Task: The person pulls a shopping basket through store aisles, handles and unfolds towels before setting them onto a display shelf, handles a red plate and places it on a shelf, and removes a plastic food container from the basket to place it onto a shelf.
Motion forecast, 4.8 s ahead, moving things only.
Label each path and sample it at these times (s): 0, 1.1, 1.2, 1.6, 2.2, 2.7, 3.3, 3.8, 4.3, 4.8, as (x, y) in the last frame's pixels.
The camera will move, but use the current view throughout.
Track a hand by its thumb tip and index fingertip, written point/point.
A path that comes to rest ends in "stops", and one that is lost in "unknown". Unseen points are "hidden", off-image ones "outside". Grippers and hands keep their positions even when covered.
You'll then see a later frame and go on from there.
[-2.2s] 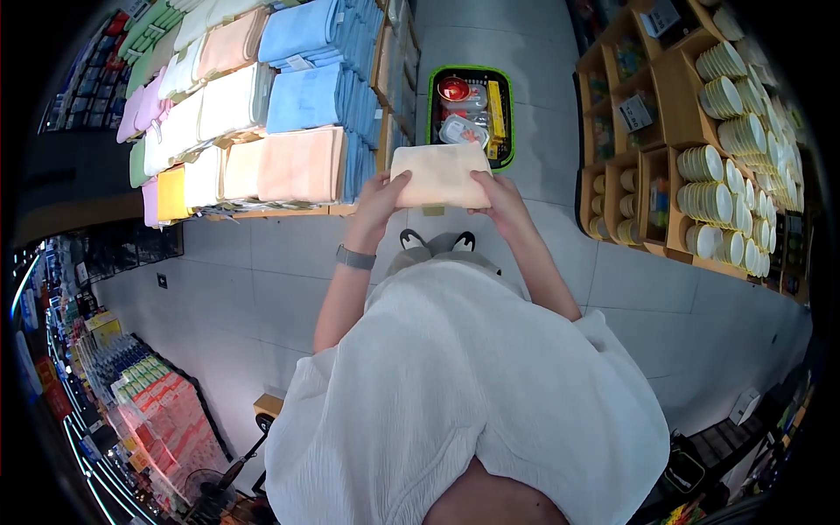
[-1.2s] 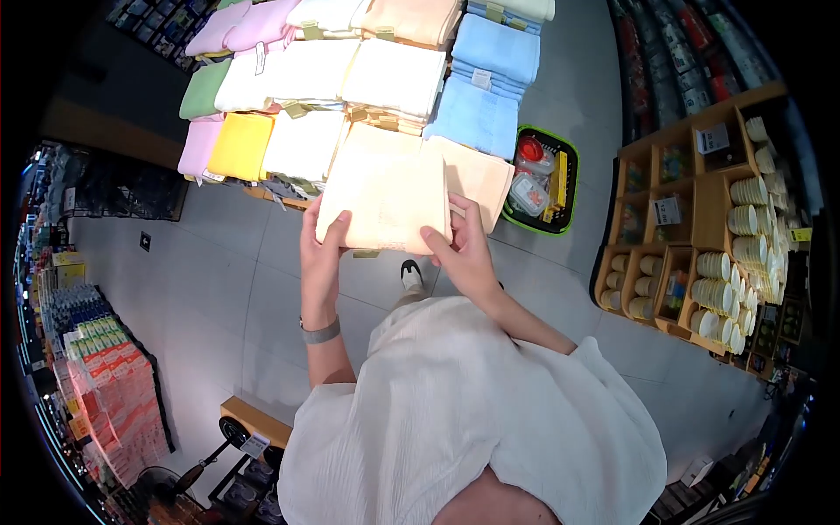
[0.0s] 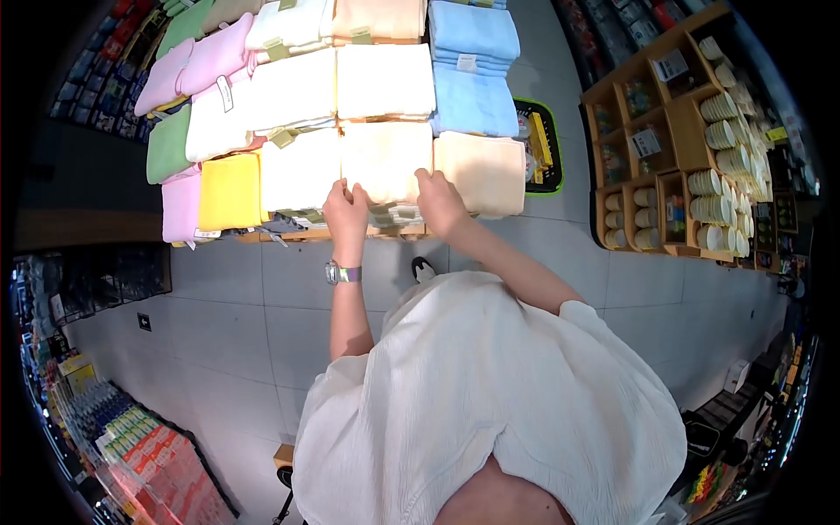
left hand: (358, 187)/(348, 185) (387, 164)/(377, 146) (388, 160)/(376, 140) (362, 189)/(363, 165) (451, 208)/(454, 200) (587, 234)/(584, 226) (563, 218)/(555, 223) (516, 166)/(510, 169) (497, 142)/(485, 137) (494, 132)/(488, 131)
right hand: (425, 192)/(423, 183) (410, 210)/(405, 196) (410, 208)/(405, 193) (411, 220)/(406, 199) (485, 243)/(484, 235) (585, 242)/(588, 237) (605, 268)/(603, 271) (618, 256)/(613, 262) (591, 222)/(587, 227) (593, 209)/(589, 215)

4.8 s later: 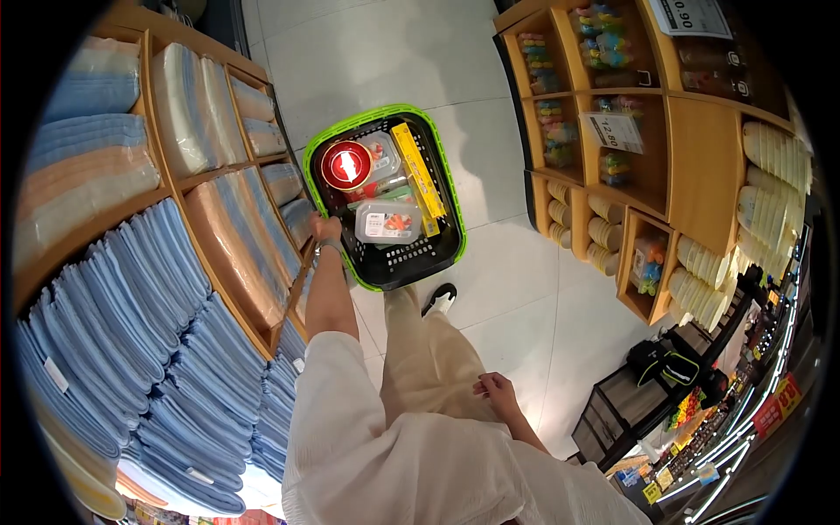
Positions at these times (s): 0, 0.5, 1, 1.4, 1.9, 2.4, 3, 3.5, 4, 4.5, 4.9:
green and black shopping basket: (385, 197) (394, 208) (445, 280) (451, 257) (485, 254) (498, 237) (490, 197) (421, 86) (378, 30) outside outside
left hand: (334, 216)/(325, 214) (341, 266)/(336, 271) (475, 405)/(464, 402) (499, 389)/(489, 385) (494, 397)/(490, 392) (483, 374)/(476, 372) (484, 346)/(477, 340) (449, 302)/(441, 299) (393, 272)/(382, 272) (361, 165)/(349, 165) (349, 35)/(329, 37)
right hand: (485, 376)/(480, 380) (526, 339)/(528, 331) (531, 375)/(531, 357) (540, 377)/(542, 369) (534, 376)/(536, 371) (539, 359)/(539, 354) (547, 344)/(551, 338) (524, 291)/(525, 285) (477, 261)/(481, 245) (474, 137)/(474, 134) (485, 20)/(478, 17)

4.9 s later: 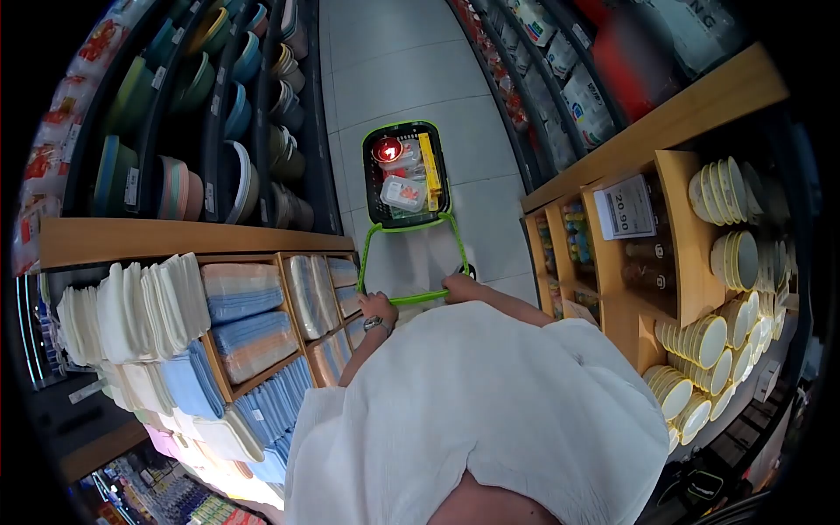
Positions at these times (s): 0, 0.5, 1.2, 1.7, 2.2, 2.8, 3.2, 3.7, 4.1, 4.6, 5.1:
green and black shopping basket: (406, 176) (388, 126) (359, 62) (362, 22) (357, 5) outside outside outside outside outside outside
left hand: (386, 303)/(378, 301) (394, 240)/(386, 237) (369, 136)/(366, 138) (361, 85)/(360, 86) (365, 57)/(362, 59) (336, 15)/(338, 15) (331, 4)/(333, 3) outside outside outside outside
right hand: (448, 300)/(448, 293) (453, 233)/(453, 228) (424, 120)/(423, 118) (408, 66)/(409, 65) (398, 49)/(400, 49) (368, 3)/(371, 3) outside outside outside outside outside

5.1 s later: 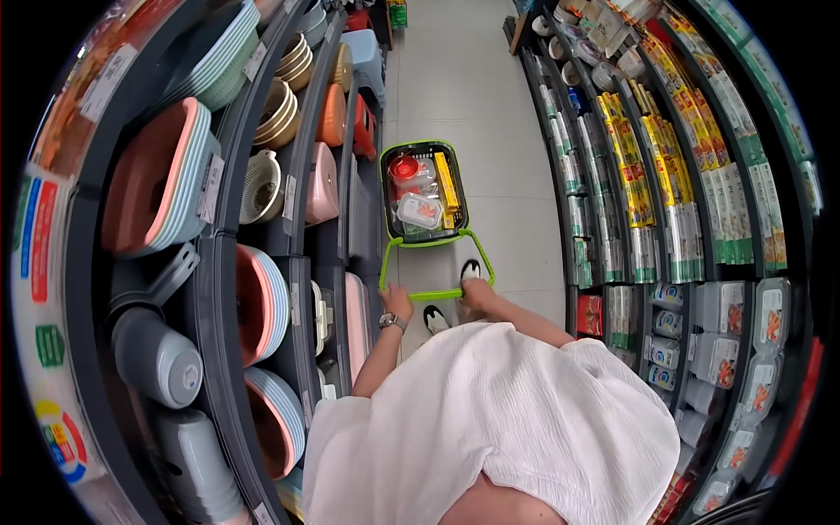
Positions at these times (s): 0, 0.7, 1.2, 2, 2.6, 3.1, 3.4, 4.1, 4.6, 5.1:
green and black shopping basket: (424, 193) (423, 121) (420, 107) (402, 83) (406, 76) (413, 78) (414, 88) (413, 108) (412, 117) (412, 117)
left hand: (404, 298)/(405, 293) (392, 194)/(395, 192) (373, 158)/(377, 155) (370, 100)/(368, 99) (377, 75)/(373, 76) (383, 58)/(376, 56) (384, 64)/(377, 62) (395, 90)/(392, 92) (394, 106)/(388, 110) (398, 111)/(392, 113)
right hand: (461, 300)/(466, 293) (448, 199)/(452, 195) (427, 162)/(431, 161) (424, 94)/(426, 89) (428, 67)/(436, 61) (432, 60)/(434, 60) (432, 61)/(434, 63) (428, 76)/(430, 74) (417, 87)/(417, 85) (411, 94)/(415, 92)

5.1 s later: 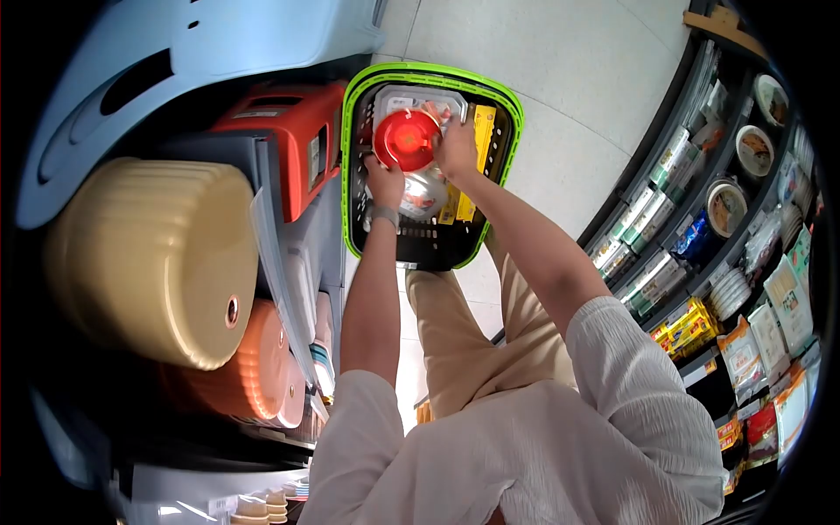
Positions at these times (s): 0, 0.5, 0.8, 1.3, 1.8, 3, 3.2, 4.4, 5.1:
stack of red gold-rimmed plates: (407, 139) (464, 270) (489, 353) outside outside hidden hidden hidden hidden
left hand: (393, 163)/(379, 155) (440, 317)/(434, 318) (435, 461)/(431, 441) outside outside unknown
right hand: (437, 135)/(452, 124) (510, 287)/(510, 279) (600, 458)/(587, 429) unknown

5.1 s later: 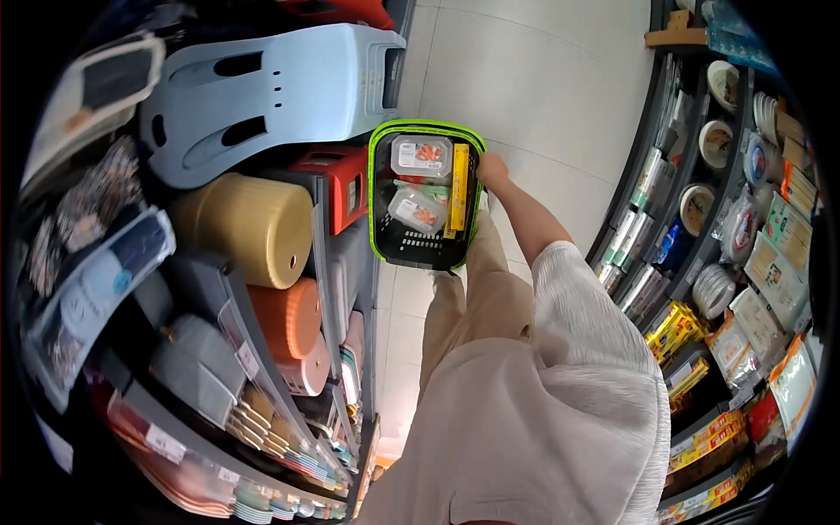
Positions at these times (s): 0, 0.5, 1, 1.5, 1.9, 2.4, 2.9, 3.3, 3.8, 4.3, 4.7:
green and black shopping basket: (425, 194) (425, 183) (412, 264) (376, 422) (406, 442) (468, 433) (479, 430) (461, 454) (451, 459) (464, 473) (471, 461)
right hand: (479, 168)/(481, 166) (473, 152)/(477, 148) (445, 243)/(458, 244) (420, 380)/(427, 369) (432, 393)/(440, 385) (461, 412)/(463, 405) (486, 410)/(486, 408) (482, 417)/(481, 414) (462, 427)/(462, 425) (468, 440)/(468, 439) (488, 443)/(489, 441)

